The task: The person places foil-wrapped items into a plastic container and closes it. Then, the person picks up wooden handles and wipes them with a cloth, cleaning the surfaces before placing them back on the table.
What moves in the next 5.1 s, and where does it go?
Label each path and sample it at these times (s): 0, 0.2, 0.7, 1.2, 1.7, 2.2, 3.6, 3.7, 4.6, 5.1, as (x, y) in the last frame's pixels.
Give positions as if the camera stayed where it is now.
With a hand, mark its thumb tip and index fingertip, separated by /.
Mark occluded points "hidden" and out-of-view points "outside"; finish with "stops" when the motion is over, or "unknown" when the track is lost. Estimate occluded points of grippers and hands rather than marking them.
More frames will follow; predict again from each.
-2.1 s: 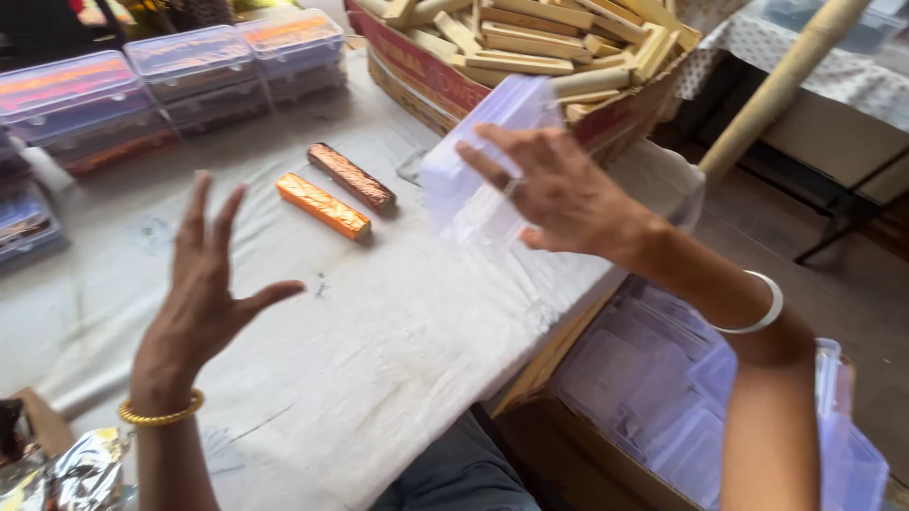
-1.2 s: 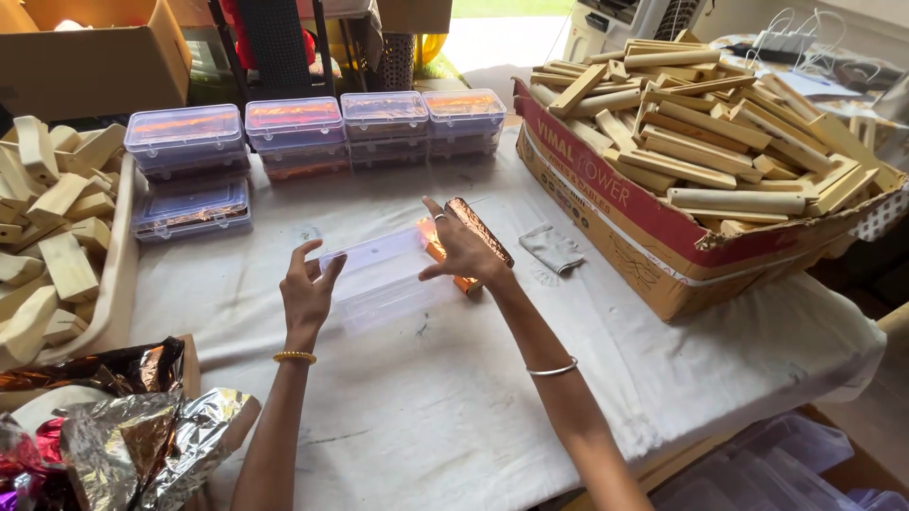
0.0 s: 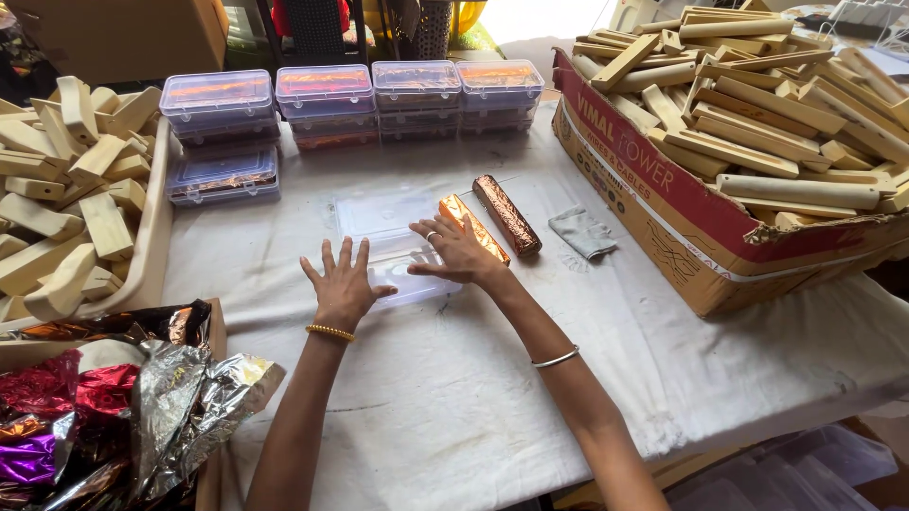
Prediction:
clear plastic hinged container: (401, 261) (401, 263) (409, 264) (412, 260) (412, 270) (422, 275) stops
orange foil-wrapped bar: (476, 230) (476, 230) (476, 230) (471, 229) (487, 209) (438, 271) (420, 255) stops
brown foil-wrapped bar: (506, 214) (506, 214) (506, 214) (506, 214) (506, 214) (506, 214) (506, 214) (506, 214) (510, 208) (475, 239)
left hand: (400, 293)/(366, 240) (400, 294)/(357, 241) (397, 292)/(358, 244) (396, 289)/(356, 259) (401, 295)/(347, 244) (382, 267)/(366, 239) (384, 273)/(374, 236) (385, 272)/(375, 236) (385, 272)/(371, 244) (384, 274)/(371, 244)
right hand: (406, 275)/(413, 225) (409, 280)/(414, 228) (468, 249)/(494, 223) (472, 250)/(492, 229) (490, 223)/(509, 201) (454, 284)/(456, 254) (447, 263)/(454, 239) (446, 267)/(454, 236) (517, 233)/(539, 216) (510, 246)/(514, 225)

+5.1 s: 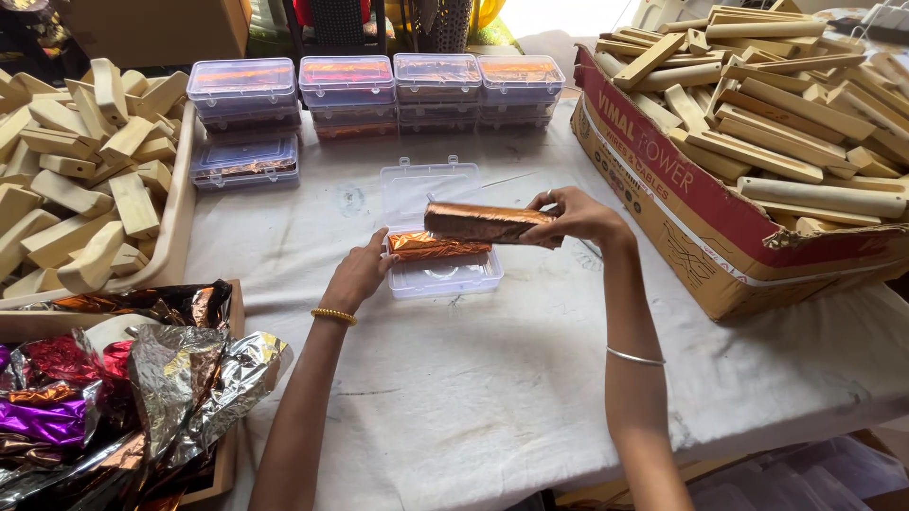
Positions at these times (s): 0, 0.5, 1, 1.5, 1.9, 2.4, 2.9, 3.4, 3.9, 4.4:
brown foil-wrapped bar: (491, 224) (455, 260) (442, 260) stops
left hand: (394, 258)/(383, 228) (393, 256)/(383, 227) (393, 254)/(380, 226) (392, 252)/(379, 227) (394, 253)/(381, 225) (391, 252)/(370, 221) (371, 240)/(357, 214) (372, 212)/(361, 208) (402, 253)/(379, 228) (404, 263)/(381, 231)
right hand: (524, 234)/(528, 214) (489, 269)/(491, 244) (477, 275)/(472, 242) (471, 273)/(465, 248) (479, 272)/(465, 238) (478, 213)/(494, 188) (509, 185)/(481, 199) (528, 174)/(493, 201) (487, 205)/(483, 217) (475, 261)/(475, 228)

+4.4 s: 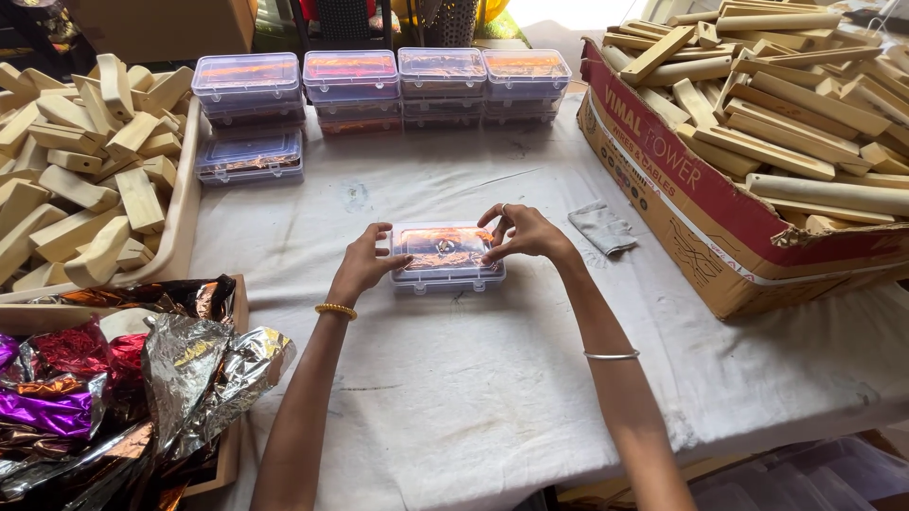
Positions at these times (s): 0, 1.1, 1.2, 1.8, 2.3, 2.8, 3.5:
clear plastic hinged container: (447, 255) (450, 239) (449, 237) (415, 219) (311, 133) (243, 131) (237, 130)
orange foil-wrapped bar: (446, 238) (452, 225) (451, 222) (418, 204) (310, 115) (234, 115) (229, 112)
brown foil-wrapped bar: (447, 260) (448, 246) (448, 244) (414, 230) (314, 137) (249, 138) (241, 136)
left hand: (411, 261)/(389, 228) (415, 246)/(400, 227) (410, 245)/(392, 222) (357, 224)/(356, 213) (392, 253)/(387, 234) (393, 258)/(385, 253) (390, 261)/(386, 249)
right hand: (483, 259)/(483, 225) (490, 249)/(504, 215) (487, 239)/(504, 215) (450, 231)/(447, 238) (360, 128)/(361, 136) (275, 133)/(309, 118) (259, 155)/(296, 134)

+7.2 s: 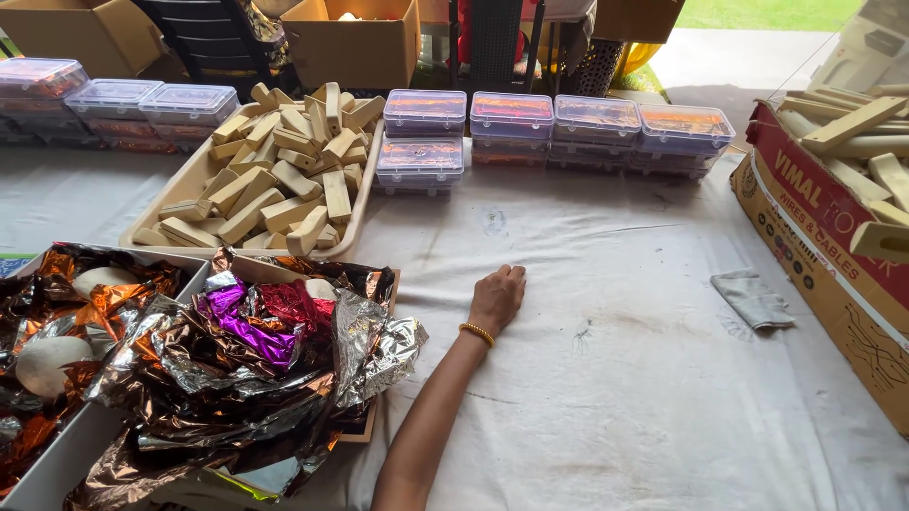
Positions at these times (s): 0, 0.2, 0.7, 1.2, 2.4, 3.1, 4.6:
slotted wooden handle: hidden (802, 272) (595, 288) (551, 268) (520, 258) (528, 269) (522, 284)
slotted wooden handle: hidden (802, 285) (525, 371) (553, 306) (631, 256) stops
small grey cloth: (751, 299) (751, 299) (751, 299) (751, 299) (751, 299) (727, 278) (525, 287)
left hand: (522, 281)/(520, 272) (531, 282)/(528, 279) (572, 290)/(588, 305) (548, 279)/(551, 258) (523, 277)/(516, 245) (529, 279)/(521, 263) (535, 301)/(529, 273)

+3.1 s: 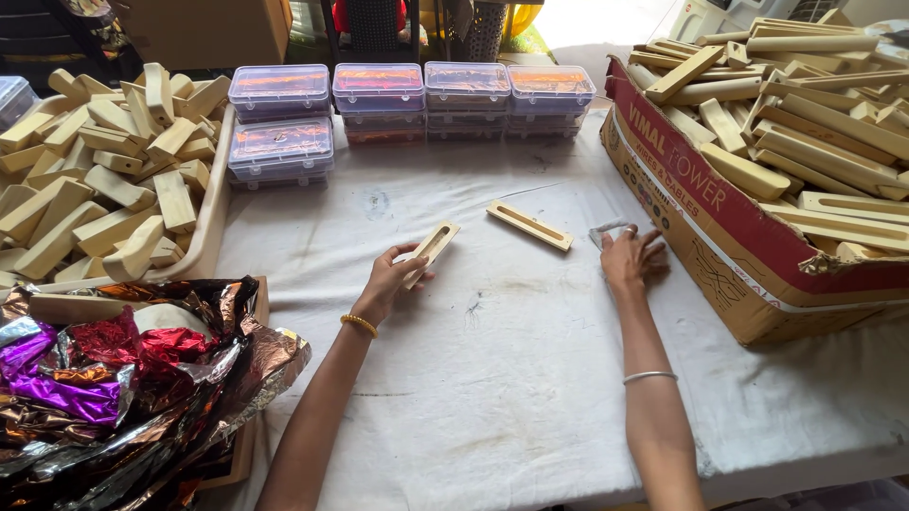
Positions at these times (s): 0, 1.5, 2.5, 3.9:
slotted wooden handle: (426, 253) (423, 269) (447, 256) (448, 253)
small grey cloth: (611, 234) (423, 269) (428, 272) (450, 236)
left hand: (428, 263)/(419, 248) (438, 283)/(429, 257) stops
right hand: (602, 232)/(629, 223) (444, 266)/(432, 266) (452, 264)/(441, 255) (445, 259)/(454, 229)

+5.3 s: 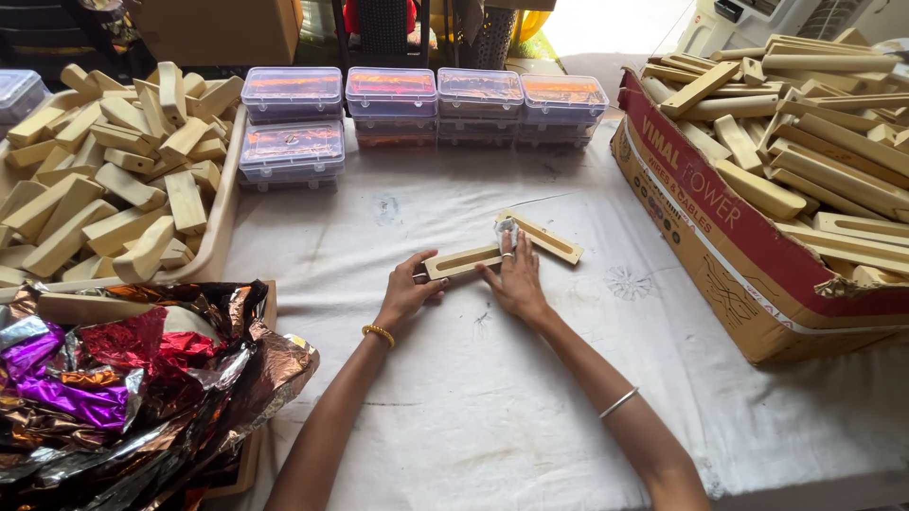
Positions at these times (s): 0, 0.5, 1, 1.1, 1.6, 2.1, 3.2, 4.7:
small grey cloth: (507, 230) (461, 238) (433, 256) (437, 254) (459, 246) (499, 230) (459, 269) (467, 256)
left hand: (446, 282)/(438, 251) (444, 282)/(438, 260) (442, 282)/(439, 263) (444, 280)/(441, 260) (435, 254)/(444, 263) (451, 279)/(439, 247) (450, 278)/(450, 261) (457, 286)/(455, 262)
right hand: (477, 266)/(508, 229) (448, 285)/(459, 240) (430, 305)/(432, 258) (436, 299)/(437, 255) (445, 285)/(457, 242) (475, 264)/(492, 229) (466, 304)/(456, 277) (480, 272)/(466, 257)

